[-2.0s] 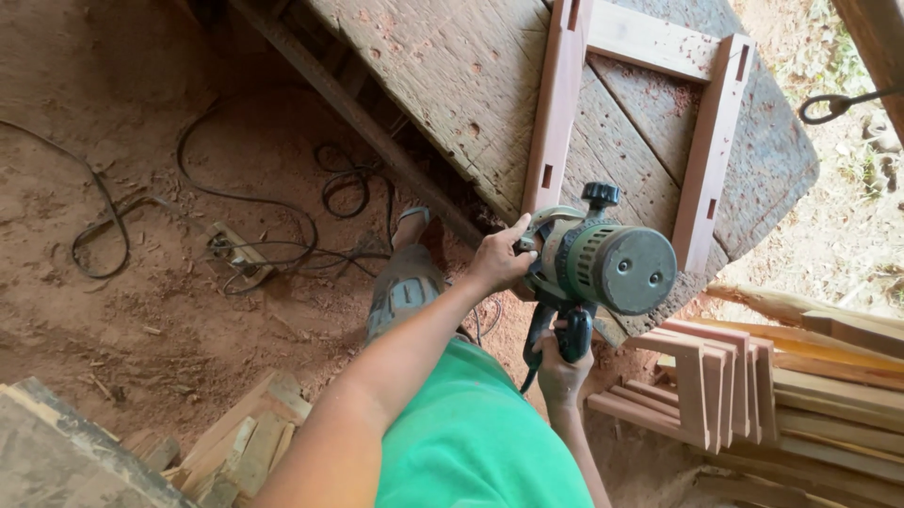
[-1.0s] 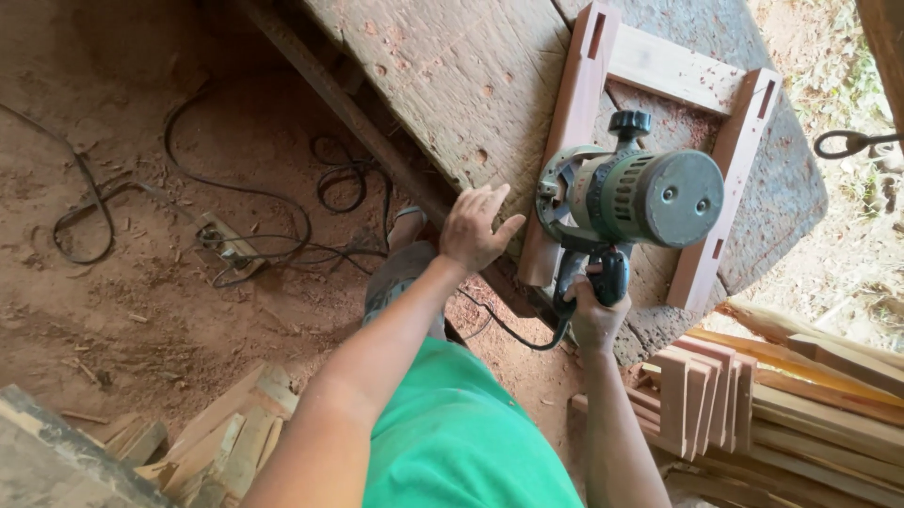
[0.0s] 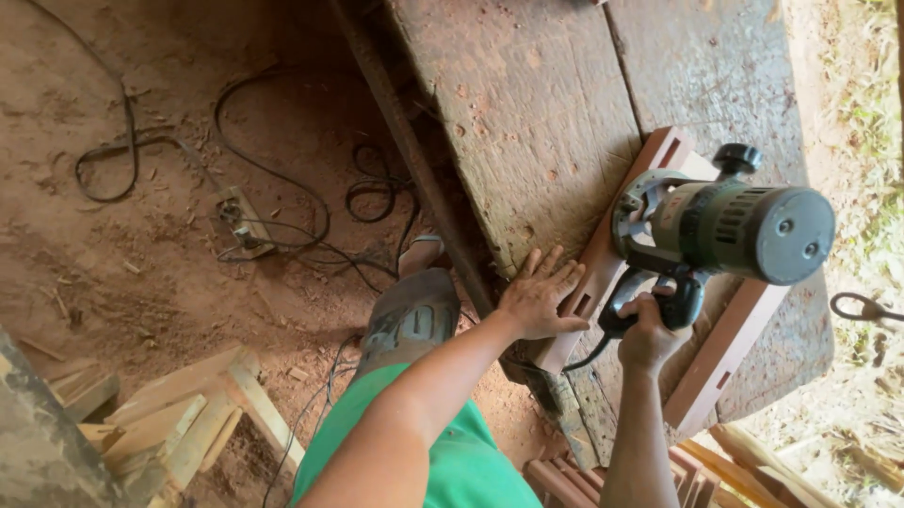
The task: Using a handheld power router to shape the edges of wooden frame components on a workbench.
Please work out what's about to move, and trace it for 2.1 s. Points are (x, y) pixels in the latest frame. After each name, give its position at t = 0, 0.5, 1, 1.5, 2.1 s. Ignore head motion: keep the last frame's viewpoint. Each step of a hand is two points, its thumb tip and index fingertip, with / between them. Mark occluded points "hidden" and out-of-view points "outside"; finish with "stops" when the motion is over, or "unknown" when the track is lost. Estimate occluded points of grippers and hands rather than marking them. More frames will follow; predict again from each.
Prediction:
green handheld power router: (713, 230) (728, 202) (732, 186) (736, 162) (748, 140)
U-shaped wooden frame: (706, 172) (609, 249) (612, 234) (619, 226) (623, 225)
right hand: (641, 299)/(656, 293) (660, 273)/(678, 265) (671, 254)/(686, 248) (684, 234)/(699, 226) (695, 216)/(710, 210)

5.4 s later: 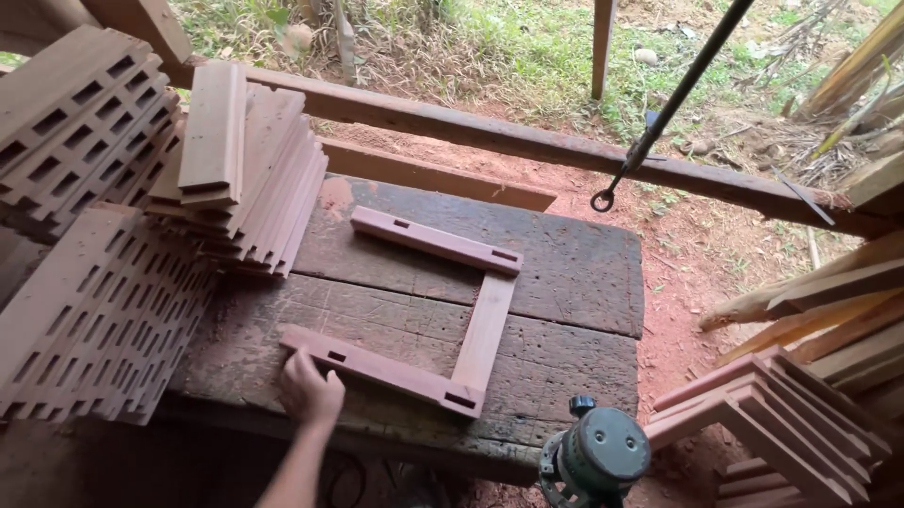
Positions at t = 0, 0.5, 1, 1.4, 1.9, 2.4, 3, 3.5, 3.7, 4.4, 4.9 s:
green handheld power router: hidden hidden (595, 448) (494, 360) (481, 328) (473, 324) (480, 344) (488, 344) (490, 346) (489, 344) (473, 309)
U-shaped wooden frame: (483, 333) (464, 336) (465, 385) (482, 361) (446, 345) stops
left hand: (333, 368)/(311, 358) (411, 362)/(352, 370) (441, 349)/(403, 326) (427, 386)/(418, 373) (448, 347)/(430, 330) (445, 345)/(427, 328) (447, 365)/(431, 349) (455, 365)/(437, 349) (456, 367)/(440, 350) (455, 366)/(441, 350) (445, 340)/(431, 327)

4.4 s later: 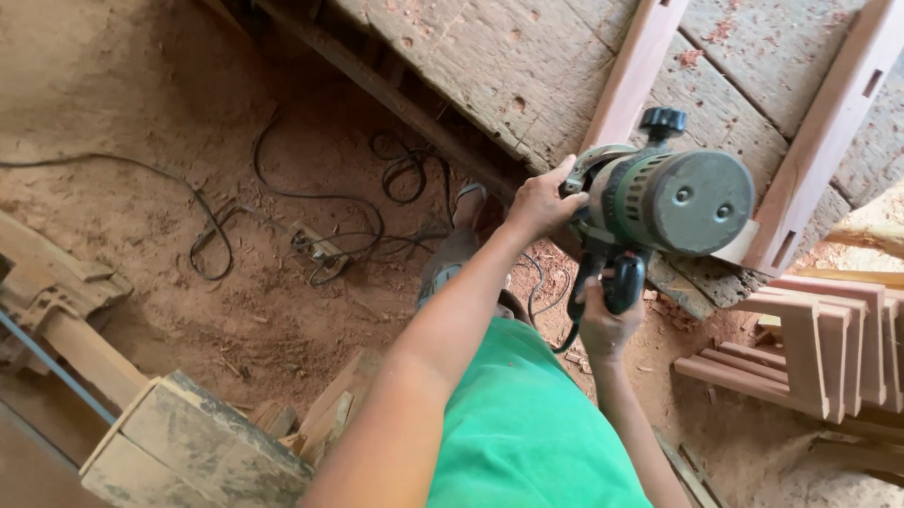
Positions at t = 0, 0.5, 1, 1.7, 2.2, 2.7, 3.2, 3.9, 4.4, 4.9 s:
green handheld power router: (655, 202) (677, 147) (688, 126) (629, 203) (622, 232) (634, 202) (659, 128) (664, 69) (682, 26) outside
U-shaped wooden frame: (737, 244) (737, 244) (737, 244) (737, 244) (737, 244) (737, 244) (645, 232) (576, 237) (603, 243) (614, 243)
left hand: (587, 194)/(575, 159) (598, 156)/(584, 120) (599, 137)/(584, 101) (565, 195)/(557, 152) (556, 215)/(549, 173) (566, 197)/(548, 157) (562, 150)/(551, 135) (570, 174)/(555, 153) stops
right hand: (593, 276)/(603, 268) (615, 239)/(624, 231) (620, 221)/(629, 213) (584, 277)/(594, 268) (561, 304)/(573, 295) (577, 283)/(589, 275) (603, 225)/(613, 215) (612, 183)/(623, 169) (631, 149)/(640, 134) (646, 119)/(658, 102)

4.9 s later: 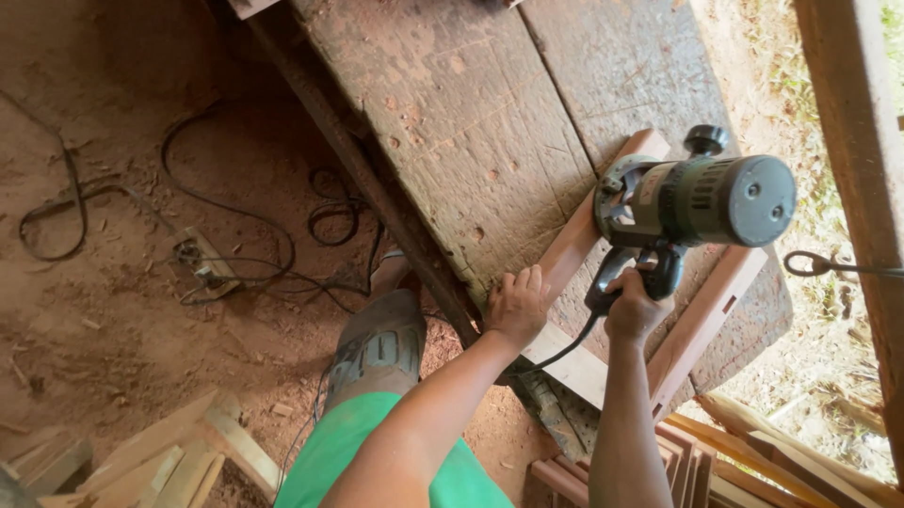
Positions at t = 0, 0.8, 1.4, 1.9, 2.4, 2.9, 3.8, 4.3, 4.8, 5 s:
green handheld power router: (686, 202) (720, 161) (735, 137) (738, 144) (639, 274) (537, 353) (554, 456) (522, 443) (591, 467) (613, 457)
U-shaped wooden frame: (572, 364) (578, 368) (582, 369) (581, 366) (603, 375) (603, 375) (551, 296) (496, 220) (537, 154) (530, 131)
left hand: (549, 287)/(537, 265) (548, 287)/(538, 264) (548, 285)/(540, 262) (550, 283)/(542, 262) (517, 272)/(522, 266) (441, 282)/(437, 267) (549, 196)/(538, 177) (545, 328)/(571, 298) (488, 269)/(526, 261) (558, 323)/(571, 282)
right hand: (624, 276)/(639, 269) (653, 237)/(672, 228) (670, 217)/(688, 208) (672, 220)/(688, 210) (571, 332)/(577, 332) (485, 425)/(503, 419) (495, 494)/(505, 490) (471, 466)/(488, 457) (529, 504)/(535, 500) (543, 499)/(552, 493)

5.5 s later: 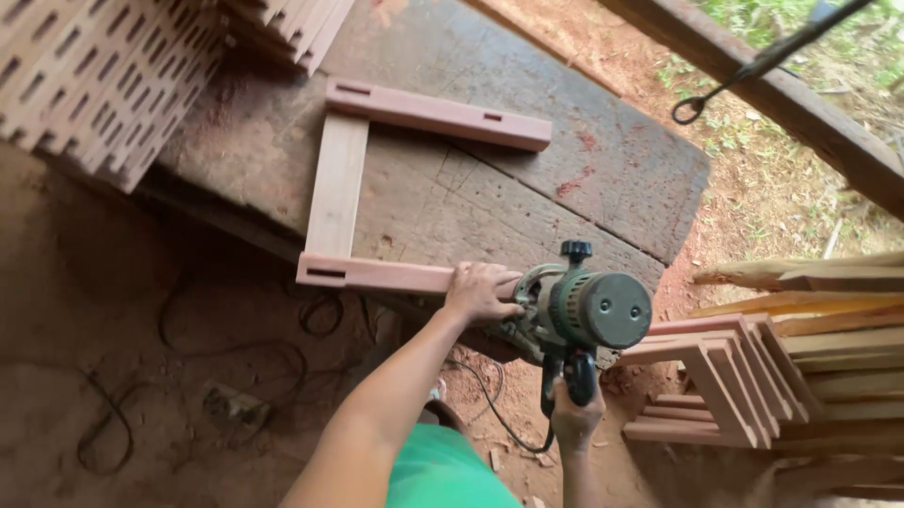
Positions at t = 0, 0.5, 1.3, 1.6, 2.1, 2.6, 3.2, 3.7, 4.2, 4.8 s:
green handheld power router: (582, 310) (579, 274) (582, 273) (583, 264) (579, 257) (568, 271) (578, 298) (605, 247) (620, 224) (639, 207)
U-shaped wooden frame: (336, 186) (343, 191) (346, 224) (346, 226) (339, 230) (334, 203) (348, 176) (343, 183) (352, 208) (365, 216)
left hand: (524, 308)/(521, 273) (528, 283)/(531, 271) (531, 282)/(534, 270) (528, 275)/(531, 263) (523, 273)/(524, 260) (524, 278)/(523, 266) (473, 284)/(477, 247) (435, 333)/(440, 302) (534, 229)/(529, 207) (580, 219)/(582, 208)
right hand: (562, 381)/(569, 371) (565, 353)/(572, 341) (566, 351)/(573, 338) (568, 342)/(573, 331) (569, 336)/(574, 324) (550, 345)/(555, 334) (553, 367)/(562, 360) (578, 316)/(585, 314) (594, 287)/(599, 280) (611, 273)/(616, 266)

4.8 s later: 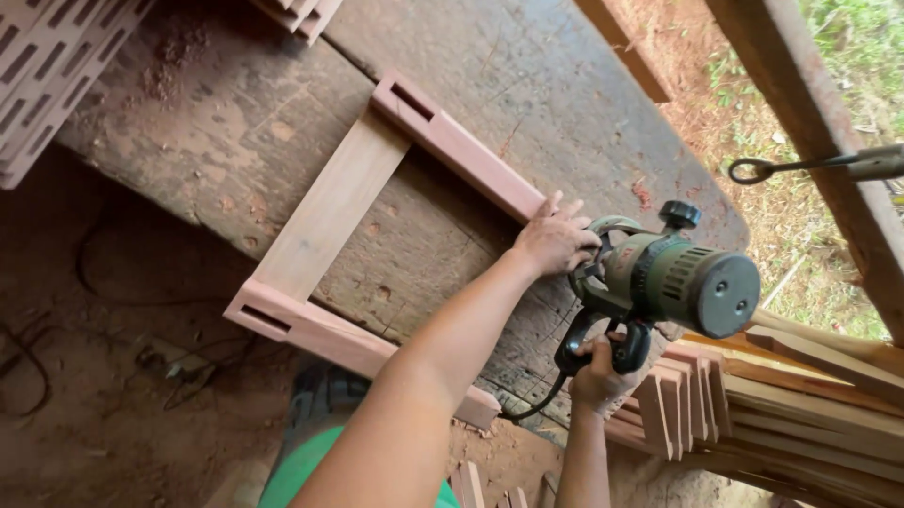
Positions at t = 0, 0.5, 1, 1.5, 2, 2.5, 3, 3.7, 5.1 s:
green handheld power router: (661, 279) (657, 277) (670, 271) (676, 264) (670, 269) (662, 285) (635, 310) (612, 389) (613, 399)
U-shaped wooden frame: (333, 205) (343, 194) (344, 192) (349, 193) (351, 190) (354, 188) (349, 157) (305, 177) (305, 184)
left hand: (589, 256)/(594, 241) (593, 251)/(601, 234) (598, 247)/(603, 231) (604, 245)/(605, 230) (600, 251)/(604, 236) (596, 255)/(602, 242) (463, 283)/(472, 260) (356, 339)/(381, 326) (377, 364)/(387, 326)
right hand: (604, 340)/(613, 336) (593, 331)/(605, 327) (602, 328)/(617, 323) (619, 325)/(632, 320) (610, 329)/(624, 324) (588, 329)/(602, 325) (583, 377)/(589, 377) (561, 457)/(561, 444) (548, 448)/(557, 429)

